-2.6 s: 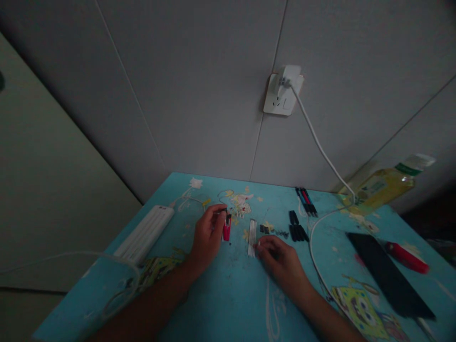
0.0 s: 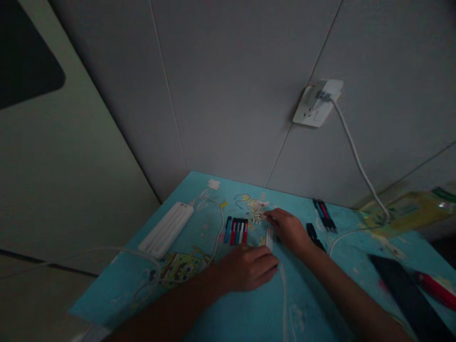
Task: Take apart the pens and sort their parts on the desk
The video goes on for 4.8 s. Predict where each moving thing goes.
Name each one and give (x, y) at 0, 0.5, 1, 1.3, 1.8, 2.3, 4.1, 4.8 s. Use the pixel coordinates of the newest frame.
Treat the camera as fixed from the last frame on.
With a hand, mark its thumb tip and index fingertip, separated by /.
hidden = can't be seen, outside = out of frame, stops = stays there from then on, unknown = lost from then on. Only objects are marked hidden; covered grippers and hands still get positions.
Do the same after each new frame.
red pen barrel: hidden (256, 243) (260, 236) (258, 238) (252, 231) (247, 233) stops
left hand: (275, 271)/(277, 267) (256, 226)/(256, 224) (242, 238)/(251, 228) (246, 244)/(254, 229) (242, 246)/(250, 230) (241, 245)/(249, 229) (243, 249)/(252, 233) (243, 245)/(252, 232)
right hand: (268, 220)/(263, 218) (262, 258)/(256, 250) (264, 249)/(259, 241) (263, 247)/(259, 244) (258, 245)/(254, 240) (248, 245)/(247, 241) (326, 223)/(332, 219) (325, 223)/(330, 219)

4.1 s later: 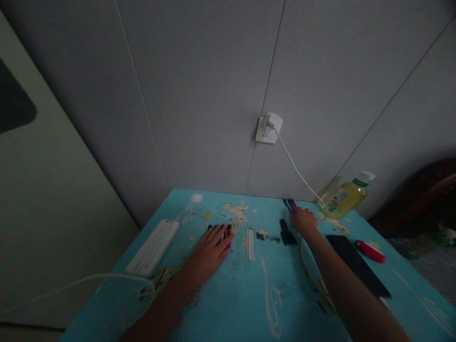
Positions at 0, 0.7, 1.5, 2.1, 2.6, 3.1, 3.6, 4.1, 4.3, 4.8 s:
blue pen: (288, 206) (290, 207) (277, 210) (269, 207) (272, 207) (241, 233) (260, 252) stops
pair of red and blue pens: (293, 205) (293, 206) (279, 208) (270, 205) stops
left hand: (228, 250)/(235, 235) (227, 247)/(234, 234) (225, 245)/(230, 245) (227, 246)/(232, 245) (228, 246)/(235, 238) (262, 251)/(275, 243) (256, 261)/(255, 257) (253, 260)/(251, 262) (254, 261)/(252, 260) (254, 262)/(257, 259)
right hand: (294, 216)/(299, 212) (295, 217)/(298, 213) (286, 214)/(282, 210) (276, 213)/(275, 207) (280, 208)/(278, 207) (265, 247)/(261, 246) (265, 251)/(268, 267) (264, 256)/(259, 255) (265, 256)/(258, 253) (266, 259)/(263, 253)

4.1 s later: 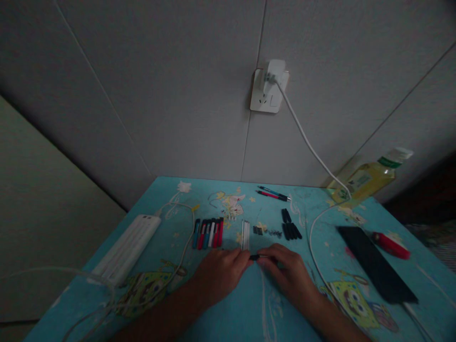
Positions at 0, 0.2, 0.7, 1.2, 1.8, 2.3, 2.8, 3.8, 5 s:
right hand: (261, 260)/(256, 257) (262, 260)/(254, 256) (263, 266)/(260, 258) (267, 265)/(257, 261) (289, 234)/(282, 226) (284, 238)/(280, 237) (286, 238)/(283, 233) (266, 259)/(260, 259) (261, 264)/(258, 256)

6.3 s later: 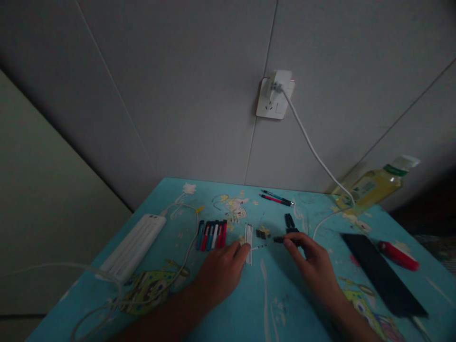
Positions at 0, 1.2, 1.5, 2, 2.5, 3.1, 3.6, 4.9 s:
white pen refill: (256, 247) (256, 247) (253, 248) (245, 237) stops
left hand: (239, 256)/(248, 249) (236, 258)/(246, 251) (237, 257)/(245, 251) (228, 248)/(237, 241) stops
right hand: (287, 242)/(283, 238) (284, 235)/(278, 226) (263, 253)/(255, 245) (269, 246)/(264, 240) (278, 243)/(274, 238) (270, 251)/(266, 248) (259, 232)/(257, 233) (260, 242)/(253, 234)

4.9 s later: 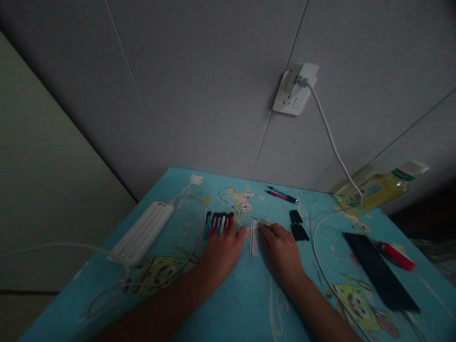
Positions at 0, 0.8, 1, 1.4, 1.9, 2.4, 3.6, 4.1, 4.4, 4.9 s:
white pen refill: (251, 229) (251, 230) (251, 230) (273, 237) (261, 239) (259, 234) (257, 229) (257, 229) (257, 235) (257, 235)
left hand: (235, 238)/(241, 234) (234, 240)/(243, 233) (239, 239)/(245, 235) (249, 243)/(248, 243) (254, 257)/(260, 242) (249, 254)/(255, 249) (252, 256)/(254, 245) (253, 255)/(255, 246) (253, 255)/(255, 243) (254, 253)/(258, 249)
right hand: (266, 236)/(259, 227) (260, 239)/(254, 231) (254, 244)/(248, 228) (281, 230)/(276, 222) (263, 235)/(257, 227) (265, 245)/(260, 242) (262, 247)/(255, 243) (262, 249)/(255, 246) (262, 247)/(255, 240) (257, 251)/(254, 253)

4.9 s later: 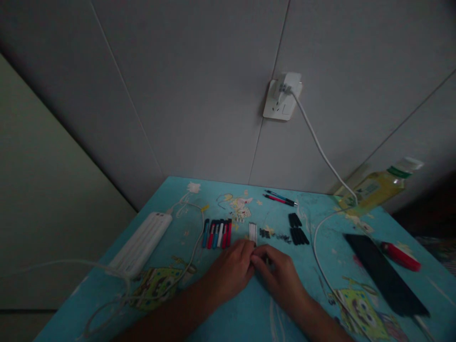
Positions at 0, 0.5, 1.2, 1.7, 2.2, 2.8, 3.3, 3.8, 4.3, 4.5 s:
blue pen: hidden (247, 237) (229, 227) (223, 222) (223, 222) (221, 217) (227, 202) (225, 206) stops
small white pen clicker piece: hidden hidden (258, 232) (243, 213) (243, 214) hidden hidden hidden hidden hidden
left hand: (252, 260)/(256, 255) (245, 235)/(244, 228) (225, 221)/(223, 211) (219, 215)/(217, 206) (218, 212)/(216, 204) (223, 211)/(221, 202) (217, 231)/(222, 228) (221, 237)/(225, 237) (221, 238)/(226, 232) (221, 238)/(227, 231)
right hand: (254, 258)/(252, 260) (255, 249)/(252, 245) (261, 233)/(256, 232) (250, 219)/(244, 212) (251, 221)/(246, 214) (225, 224)/(222, 215) (224, 203)/(227, 198) (224, 207)/(226, 203) (223, 203)/(225, 198) (221, 204)/(222, 199)

